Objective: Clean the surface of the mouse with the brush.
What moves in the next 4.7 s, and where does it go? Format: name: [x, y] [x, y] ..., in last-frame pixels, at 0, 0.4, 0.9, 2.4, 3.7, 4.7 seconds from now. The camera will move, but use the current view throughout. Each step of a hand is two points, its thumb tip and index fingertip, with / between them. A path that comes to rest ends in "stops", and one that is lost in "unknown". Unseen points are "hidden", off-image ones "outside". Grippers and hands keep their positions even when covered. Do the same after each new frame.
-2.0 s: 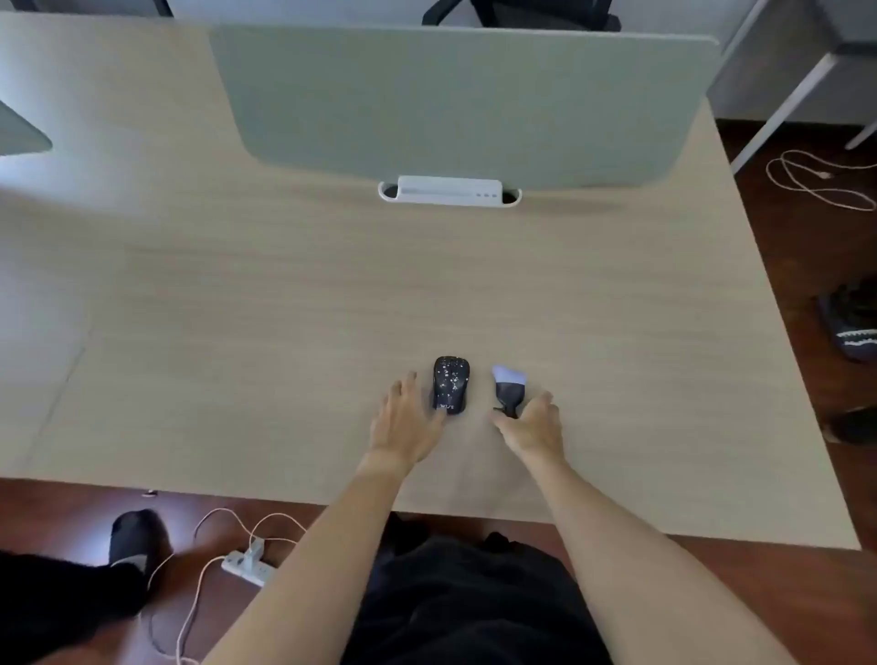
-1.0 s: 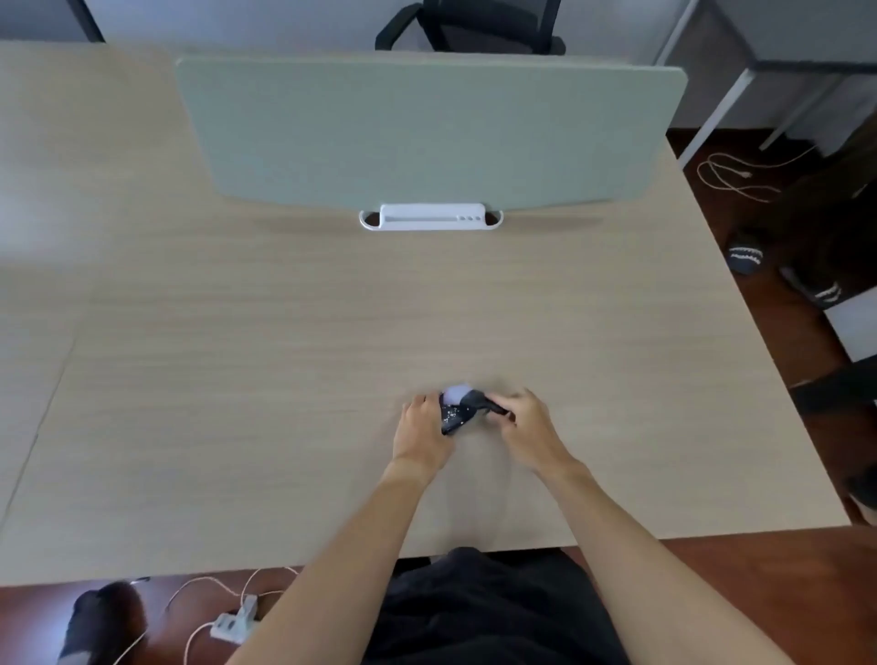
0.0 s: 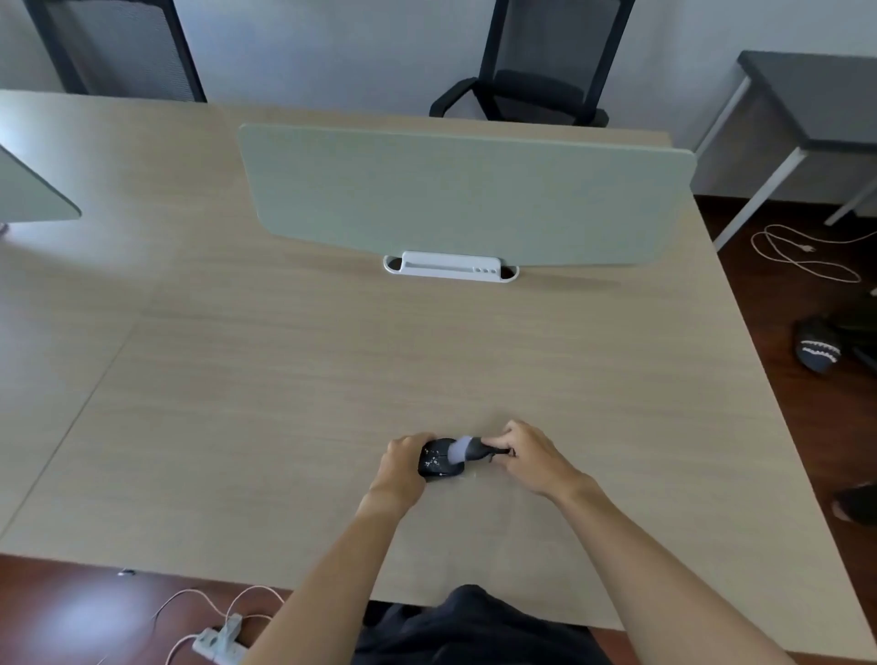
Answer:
small black brush with pale bristles: [477, 448] [467, 446] [457, 454] [444, 437] [470, 459] [452, 446]
left hand: [419, 474]/[442, 448] [420, 468]/[438, 452] [417, 483]/[429, 457] [414, 482]/[415, 428] [422, 469]/[433, 416] [423, 475]/[420, 407]
right hand: [500, 455]/[477, 443] [488, 452]/[466, 436] [486, 453]/[455, 442] [469, 440]/[450, 426] [498, 460]/[471, 448] [478, 445]/[451, 438]

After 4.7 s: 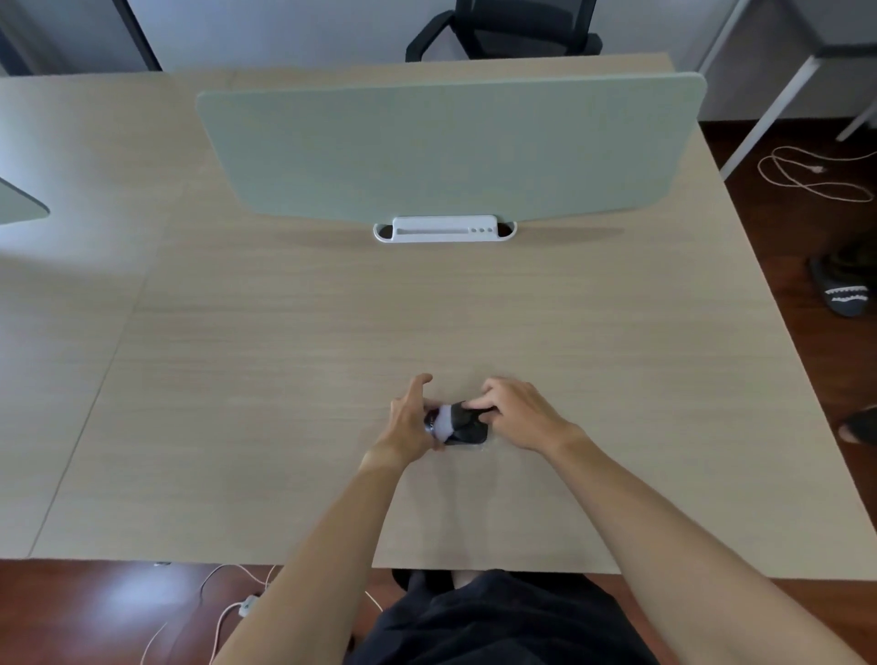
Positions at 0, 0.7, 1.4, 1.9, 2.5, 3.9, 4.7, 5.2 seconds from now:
small black brush with pale bristles: [463, 417] [506, 405] [487, 415] [489, 415] [505, 409] [513, 420] [491, 425] [486, 417]
left hand: [437, 447]/[428, 380] [440, 447]/[437, 392] [454, 445]/[444, 416] [472, 448]/[438, 414] [461, 454]/[458, 400] [433, 438]/[456, 400] [430, 445]/[431, 422] [451, 448]/[428, 429]
right hand: [489, 413]/[462, 409] [532, 405]/[507, 399] [516, 421]/[493, 405] [514, 420]/[493, 403] [531, 415]/[510, 404] [539, 424]/[513, 420] [527, 424]/[492, 418] [526, 414]/[500, 417]

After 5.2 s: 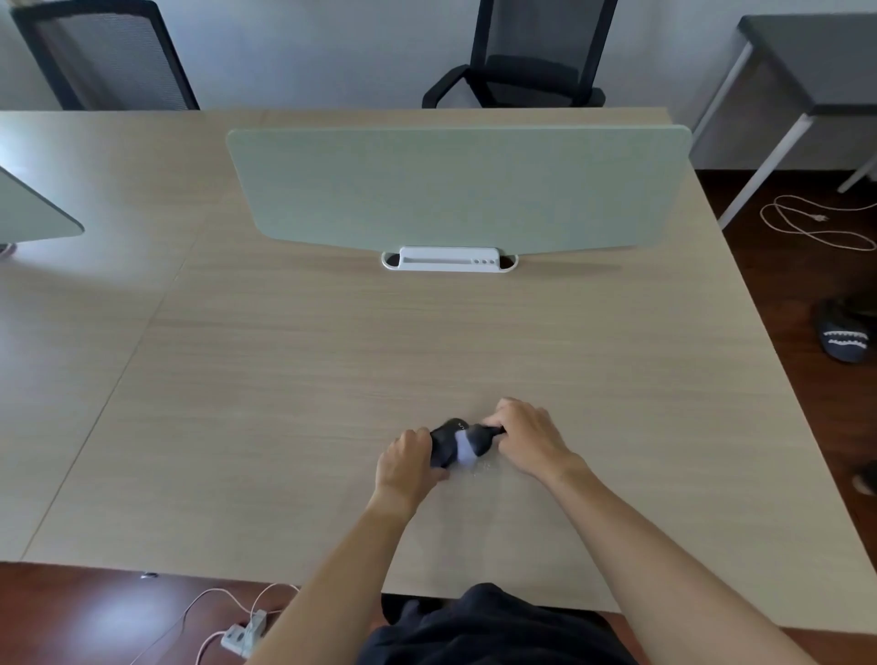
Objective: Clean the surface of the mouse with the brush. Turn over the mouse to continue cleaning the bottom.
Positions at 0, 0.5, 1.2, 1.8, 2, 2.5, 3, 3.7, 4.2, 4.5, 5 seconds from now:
black computer mouse: [447, 441] [438, 439] [434, 450] [433, 452] [436, 455] [437, 456] [438, 458] [438, 448] [438, 443] stops
small black brush with pale bristles: [478, 439] [498, 434] [457, 434] [465, 454] [463, 443] [465, 457] [484, 430] [478, 435] [467, 430] [451, 436] [450, 451]
left hand: [443, 471]/[421, 450] [454, 467]/[416, 415] [422, 477]/[433, 417] [411, 448]/[439, 422] [412, 451]/[441, 425] [414, 446]/[433, 432] [407, 457]/[420, 449] [414, 469]/[409, 448] [423, 468]/[409, 449] [425, 468]/[410, 453] [413, 465]/[424, 429]
right hand: [517, 438]/[492, 440] [527, 436]/[507, 449] [481, 434]/[457, 426] [493, 449]/[466, 448] [491, 440]/[463, 431] [483, 470]/[466, 454] [509, 438]/[490, 436] [501, 438]/[486, 441] [490, 434]/[478, 430] [473, 433]/[467, 438] [473, 451]/[456, 445]

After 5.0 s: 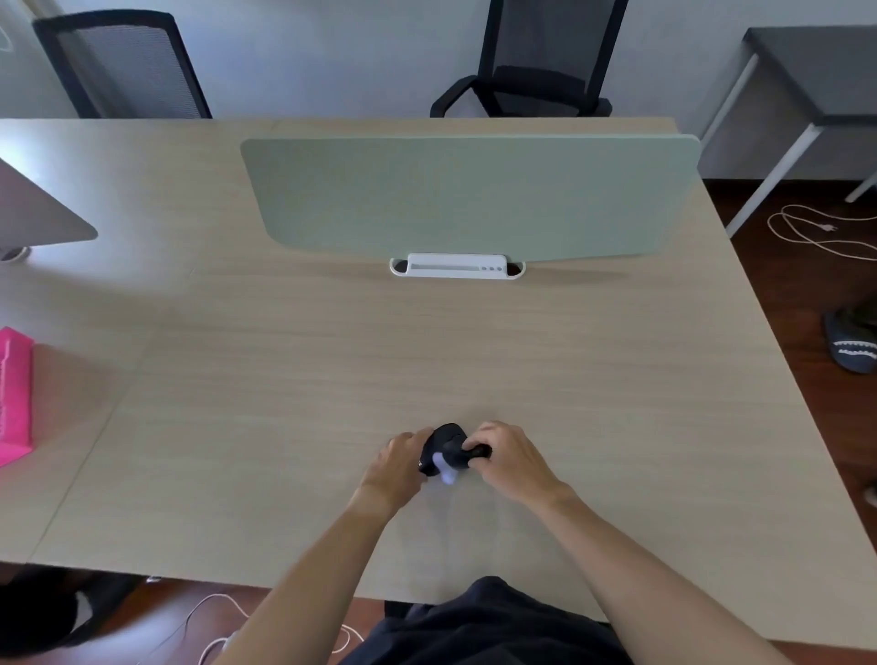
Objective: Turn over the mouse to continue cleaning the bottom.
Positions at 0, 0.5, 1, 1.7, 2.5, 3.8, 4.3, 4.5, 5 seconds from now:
small black brush with pale bristles: [458, 458] [460, 446] [485, 413] [463, 437] [457, 428] [472, 414] [466, 425] [444, 437] [448, 447]
left hand: [420, 472]/[432, 436] [431, 481]/[415, 449] [425, 489]/[418, 450] [438, 481]/[428, 438] [418, 472]/[428, 450] [438, 479]/[418, 431] [440, 471]/[426, 427] [442, 467]/[414, 426] [436, 468]/[418, 450]
right hand: [480, 459]/[464, 452] [485, 447]/[470, 444] [497, 424]/[493, 425] [484, 428]/[473, 425] [474, 426]/[472, 424] [485, 422]/[481, 419] [480, 434]/[472, 437] [459, 441]/[460, 455] [463, 446]/[477, 464]

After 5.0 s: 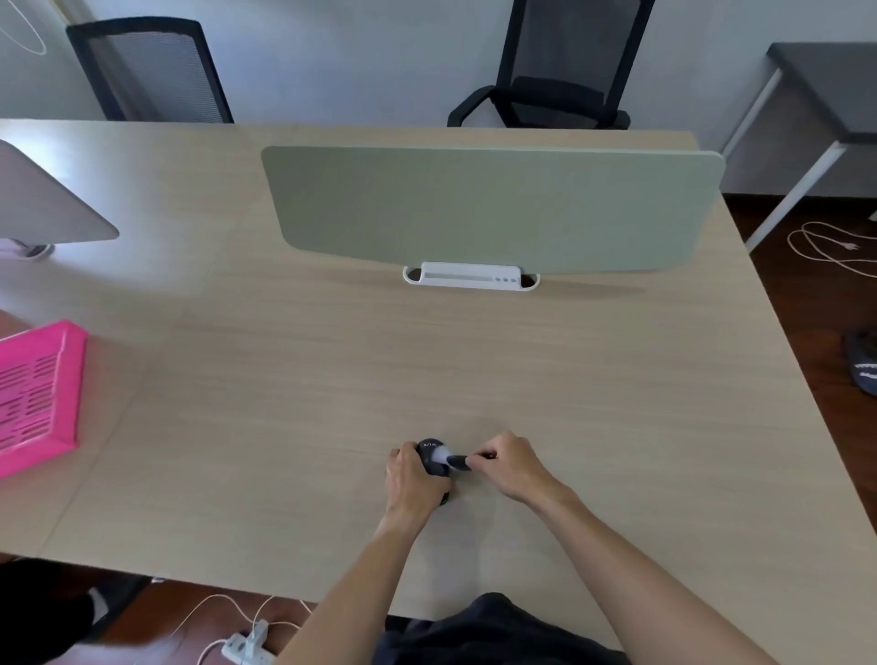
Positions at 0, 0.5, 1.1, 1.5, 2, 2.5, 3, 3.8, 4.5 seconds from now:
black computer mouse: [434, 466] [438, 463] [443, 473] [446, 476] [447, 477] [449, 471] stops
small black brush with pale bristles: [458, 461] [457, 470] [463, 451] [472, 465] [492, 460] [486, 452] [473, 446] [479, 448] [470, 459]
left hand: [444, 482]/[426, 462] [455, 485]/[430, 450] [448, 498]/[417, 442] [456, 493]/[429, 458] [442, 503]/[432, 450] [463, 499]/[429, 452] [454, 507]/[446, 436] [471, 502]/[418, 445] [469, 508]/[419, 441]
right hand: [473, 460]/[486, 480] [472, 464]/[490, 481] [478, 442]/[493, 462] [478, 447]/[500, 461] [504, 450]/[517, 465] [496, 444]/[507, 461] [492, 440]/[492, 450] [495, 448]/[494, 455] [481, 441]/[499, 459]

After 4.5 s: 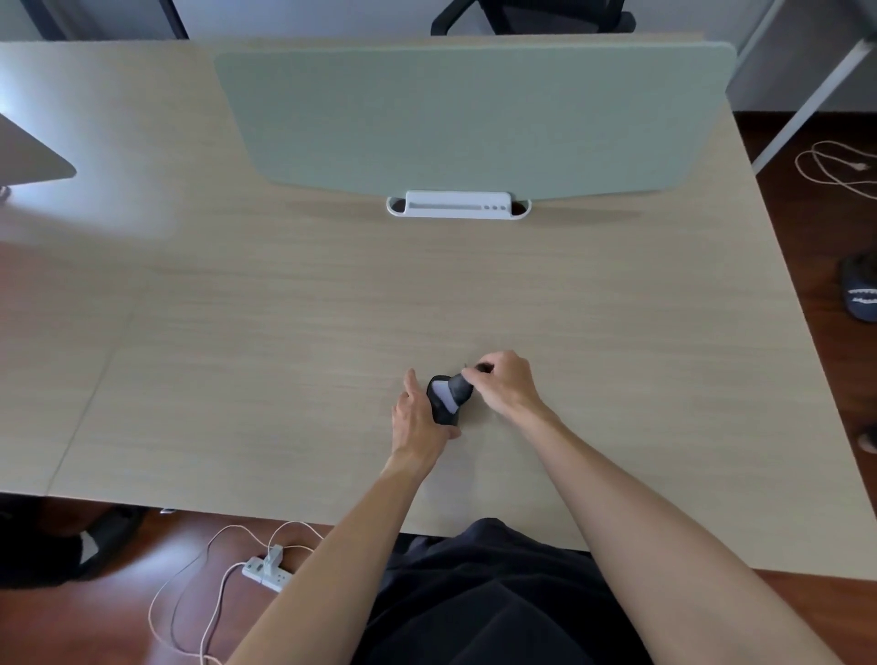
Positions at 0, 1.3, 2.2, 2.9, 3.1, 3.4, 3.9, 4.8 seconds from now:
small black brush with pale bristles: [459, 388] [472, 367] [461, 394] [467, 384] [459, 399] [462, 385] [447, 370] [455, 381]
left hand: [460, 433]/[408, 373] [457, 436]/[409, 372] [444, 445]/[425, 371] [435, 434]/[433, 373] [443, 433]/[434, 380] [457, 414]/[428, 371] [453, 420]/[427, 373] [451, 424]/[417, 367]
right hand: [470, 370]/[488, 387] [479, 363]/[490, 373] [472, 384]/[485, 398] [482, 385]/[485, 393] [470, 395]/[478, 404] [474, 377]/[484, 389] [452, 353]/[475, 360] [462, 366]/[479, 382]

